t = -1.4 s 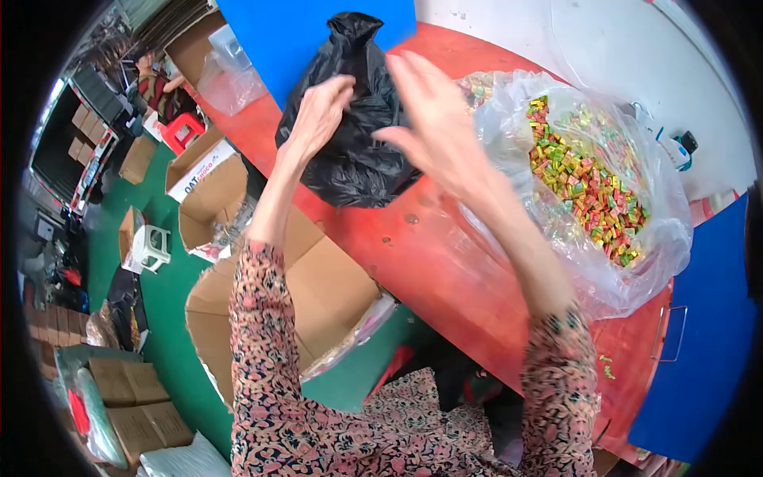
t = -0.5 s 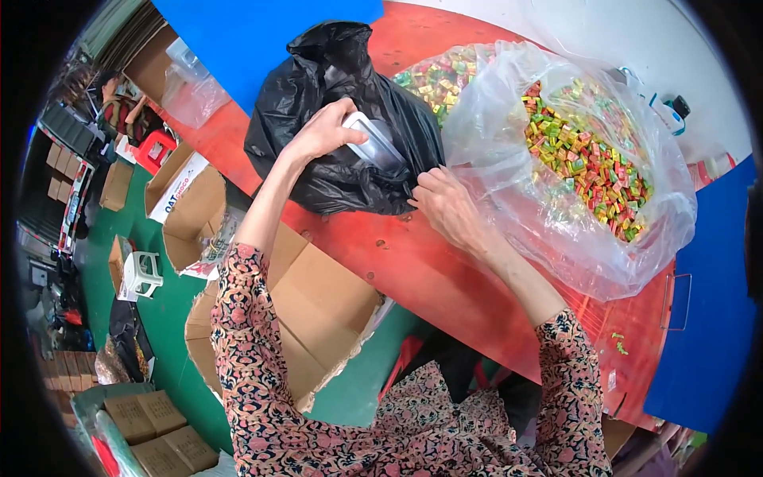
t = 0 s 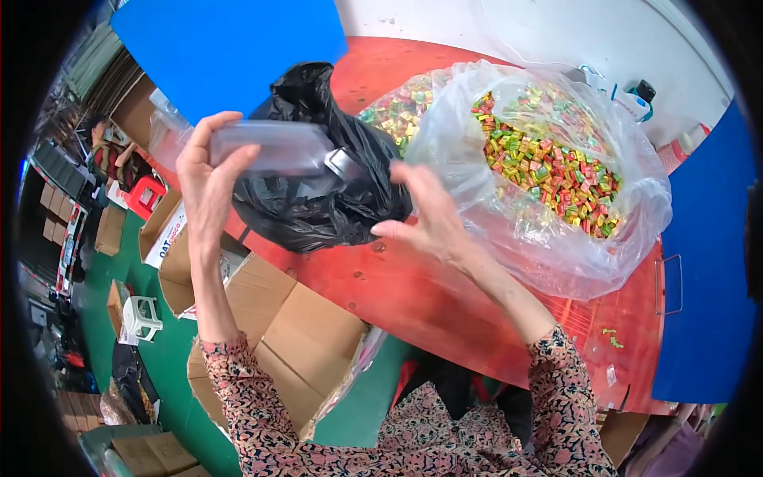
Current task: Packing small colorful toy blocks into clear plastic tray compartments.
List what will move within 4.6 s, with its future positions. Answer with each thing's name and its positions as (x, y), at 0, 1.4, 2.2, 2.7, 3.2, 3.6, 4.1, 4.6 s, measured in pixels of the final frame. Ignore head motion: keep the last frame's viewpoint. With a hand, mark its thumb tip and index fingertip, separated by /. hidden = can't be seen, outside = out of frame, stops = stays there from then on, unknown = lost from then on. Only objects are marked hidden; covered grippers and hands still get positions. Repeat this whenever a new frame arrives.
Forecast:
black plastic bag: (316, 173) (285, 184) (395, 272) (503, 320) (438, 306) (506, 333) (574, 290) (609, 291)
thick stack of clear plastic trays: (272, 148) (600, 299) (591, 205) (600, 285) (605, 274) (655, 288) (699, 255) (707, 291)
left hand: (253, 147)/(243, 120) (245, 234)/(240, 221) (368, 309)/(363, 288) (415, 366)/(408, 333) (224, 374)/(233, 359) (477, 420)/(485, 408) (484, 345)/(492, 341) (564, 325)/(565, 316)
right hand: (378, 237)/(397, 165) (594, 294)/(602, 286) (587, 210)/(590, 215) (601, 304)/(587, 283) (593, 282)/(578, 267) (653, 314)/(650, 290) (692, 277)/(690, 262) (696, 307)/(695, 302)

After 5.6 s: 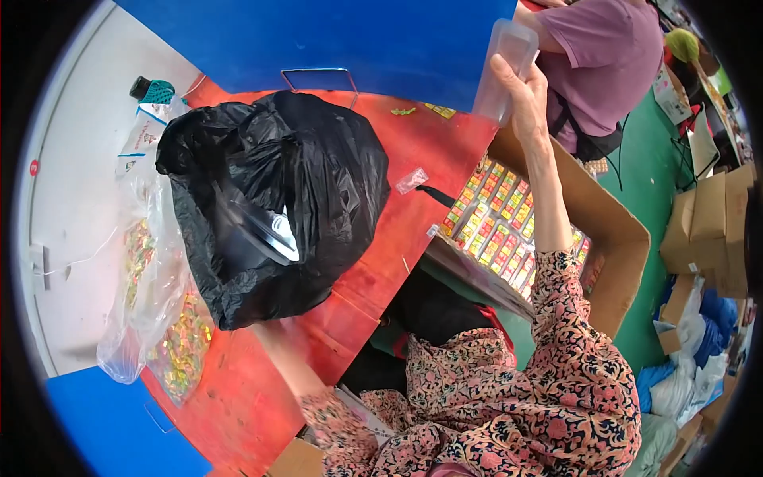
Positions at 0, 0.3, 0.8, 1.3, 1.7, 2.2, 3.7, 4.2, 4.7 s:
thick stack of clear plastic trays: (505, 72) (460, 100) (453, 102) (454, 197) (381, 285) (352, 339) (295, 343) stops
small clear plastic wrapper: (411, 181) (411, 181) (411, 181) (411, 181) (411, 181) (411, 181) (411, 181) (411, 181) (413, 201)
yellow-green scrap: (404, 111) hidden hidden hidden hidden hidden hidden hidden (434, 194)
left hand: (266, 289)/(260, 275) (304, 304)/(281, 284) (324, 302)/(296, 286) (383, 306)/(363, 288) (406, 316)/(382, 290) (370, 369)/(339, 336) (343, 367)/(303, 353) (403, 321)/(402, 312) (399, 332)/(397, 326)
right hand: (498, 59)/(496, 49) (440, 101)/(461, 85) (433, 105)/(446, 82) (436, 194)/(440, 172) (393, 212)/(391, 197) (417, 155)/(401, 136) (413, 128)/(401, 113) (447, 185)/(438, 172) (425, 260)/(418, 215)

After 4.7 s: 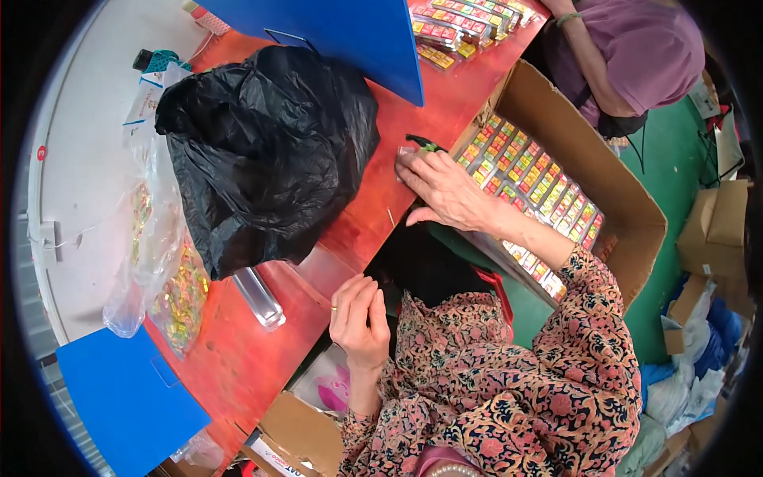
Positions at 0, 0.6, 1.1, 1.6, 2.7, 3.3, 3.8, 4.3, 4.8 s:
thick stack of clear plastic trays: (259, 298) (259, 298) (259, 298) (259, 298) (259, 298) (232, 331) (228, 337) (232, 316) (232, 316)
clear bag of colorful toy blocks: (155, 244) (155, 244) (155, 244) (155, 244) (155, 244) (155, 244) (155, 244) (157, 259) (160, 261)
small clear plastic wrapper: (405, 155) (417, 209) hidden hidden hidden hidden hidden hidden hidden
left hand: (376, 291)/(373, 284) (355, 311)/(352, 304) (333, 332)/(331, 326) (345, 334)/(342, 328) (322, 363)/(321, 358) (275, 308)/(238, 314) (257, 321)/(244, 320) (209, 282)/(174, 303) (195, 273)/(160, 291)
right hand: (412, 216)/(404, 168) (425, 213)/(424, 208) (440, 235)/(440, 231) (403, 205)/(403, 199) (482, 264)/(483, 261) (430, 267)/(430, 266) (285, 295)/(263, 278) (225, 236)/(213, 192) (222, 232)/(210, 191)

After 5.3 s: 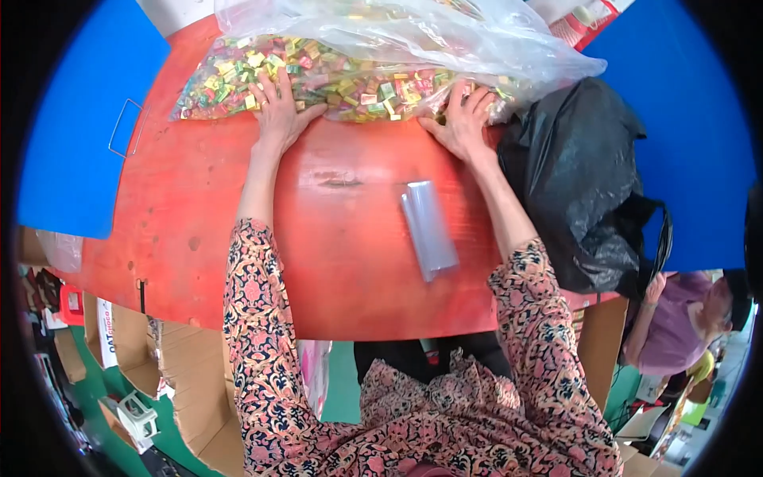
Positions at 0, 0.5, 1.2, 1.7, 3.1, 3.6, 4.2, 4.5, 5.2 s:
thick stack of clear plastic trays: (429, 230) (430, 203) (408, 241) (458, 183) (467, 174) stops
clear bag of colorful toy blocks: (376, 60) (425, 113) stops
thin stack of clear plastic trays: hidden hidden hidden (361, 251) (337, 281) (344, 278) (346, 279) (345, 271) (327, 274)
left hand: (323, 107)/(281, 67) (383, 205)/(372, 186) (390, 230)/(397, 204) (361, 233)/(368, 211) (297, 280)/(330, 240) (311, 274)/(346, 238) (313, 268)/(348, 243) (323, 263)/(352, 248) (294, 268)/(333, 245)
right hand: (422, 117)/(462, 83) (420, 231)/(449, 171) (423, 238)/(419, 237) (454, 208)/(460, 197) (353, 303)/(354, 303) (361, 302)/(361, 301) (362, 290)/(362, 299) (374, 287)/(378, 291) (340, 303)/(339, 290)

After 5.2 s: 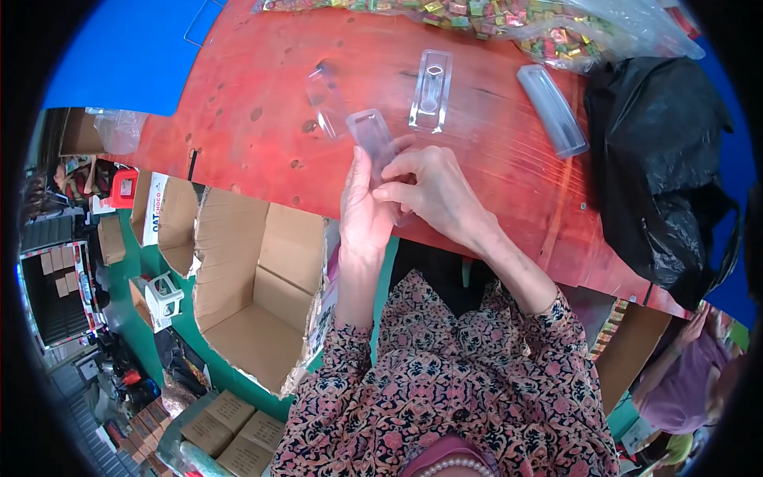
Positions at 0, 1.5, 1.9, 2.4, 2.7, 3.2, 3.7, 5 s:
thin stack of clear plastic trays: (378, 155) (406, 169) (453, 151) (462, 152) (455, 139) (454, 126) hidden (451, 156)
clear plastic tray: (327, 101) (327, 101) (327, 101) hidden hidden hidden hidden (336, 72)
clear plastic tray: (430, 91) (447, 81) (484, 97) hidden hidden hidden hidden (355, 69)
left hand: (347, 147)/(395, 138) (412, 149)/(408, 136) (442, 107)/(416, 86) (444, 103)/(435, 89) (413, 95)/(408, 80) (331, 80)/(312, 60) (351, 112)/(333, 87) (359, 89)/(349, 65)
right hand: (383, 193)/(387, 181) (453, 102)/(467, 88) (520, 101)/(494, 96) (471, 138)/(471, 143) (446, 157)/(456, 141) (440, 149)/(445, 127) (447, 108)/(450, 104) (441, 133)/(438, 125)

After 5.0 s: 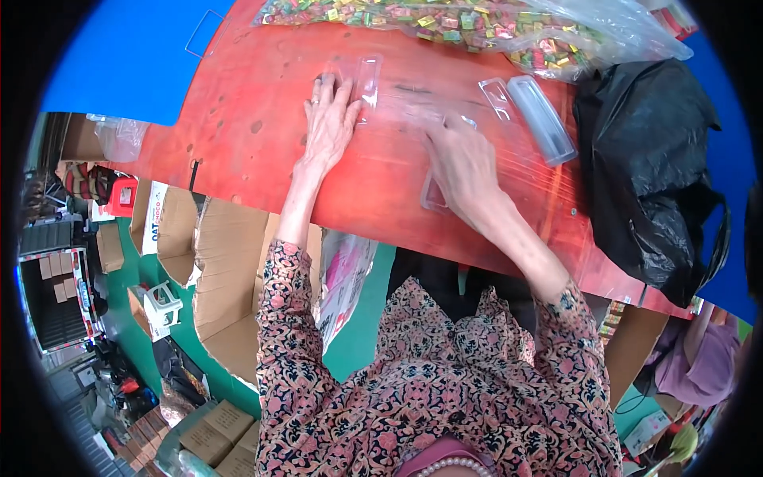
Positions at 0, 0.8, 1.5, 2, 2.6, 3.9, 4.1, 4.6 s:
thin stack of clear plastic trays: (444, 167) (455, 155) (438, 173) (388, 156) (380, 153) (341, 130) (345, 116) (331, 108)
clear plastic tray: hidden hidden hidden (469, 87) (421, 80) (402, 93) (402, 93) (373, 84)
clear plastic tray: hidden hidden hidden hidden hidden (453, 86) (426, 82) (404, 73)
left hand: (356, 103)/(346, 80) (447, 148)/(454, 151) (423, 151)/(433, 150) (378, 147)/(386, 140) (362, 140)/(376, 140) (338, 121)/(339, 116) (348, 91)/(342, 89) (339, 89)/(333, 90)
right hand: (434, 145)/(431, 137) (460, 150)/(458, 153) (437, 166)/(429, 162) (466, 103)/(464, 104) (419, 87)/(428, 88) (449, 97)/(461, 108) (417, 95)/(429, 105) (394, 93)/(394, 94)

